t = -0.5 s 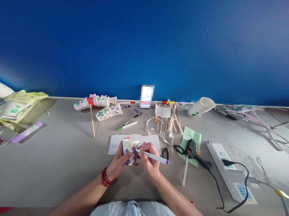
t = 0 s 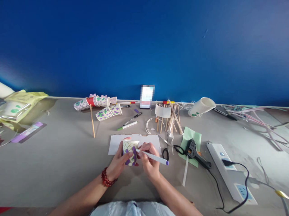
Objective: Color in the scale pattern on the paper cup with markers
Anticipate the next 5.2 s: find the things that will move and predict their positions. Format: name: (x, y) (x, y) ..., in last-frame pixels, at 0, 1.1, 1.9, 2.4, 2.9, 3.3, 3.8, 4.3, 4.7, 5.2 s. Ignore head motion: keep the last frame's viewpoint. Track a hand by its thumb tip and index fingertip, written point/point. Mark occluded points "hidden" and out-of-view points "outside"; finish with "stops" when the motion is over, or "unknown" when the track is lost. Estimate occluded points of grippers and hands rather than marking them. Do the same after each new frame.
left hand: (134, 150)/(129, 137) (133, 150)/(129, 136) (133, 151)/(128, 136) (132, 150)/(128, 135) (128, 148)/(128, 135) (128, 149)/(129, 135) (129, 150)/(130, 135) (129, 149)/(130, 135) (128, 147)/(131, 136) (130, 151)/(131, 136)
right hand: (142, 151)/(141, 155) (141, 151)/(140, 156) (143, 151)/(141, 156) (146, 149)/(146, 152) (143, 149)/(143, 152) (147, 148)/(146, 151) (145, 149)/(144, 151) (143, 149)/(144, 151) (145, 149)/(145, 151) (139, 155)/(139, 157)

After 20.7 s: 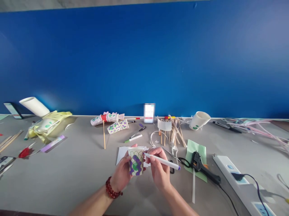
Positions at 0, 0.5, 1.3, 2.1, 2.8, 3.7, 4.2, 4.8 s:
white marker with purple end: (163, 161) (159, 162) (153, 170) (151, 169) stops
left hand: (132, 155)/(134, 144) (128, 150)/(133, 142) (131, 154)/(136, 153) stops
right hand: (152, 155)/(151, 157) (148, 158)/(148, 160) (141, 164)/(143, 168) (139, 163)/(140, 167) stops

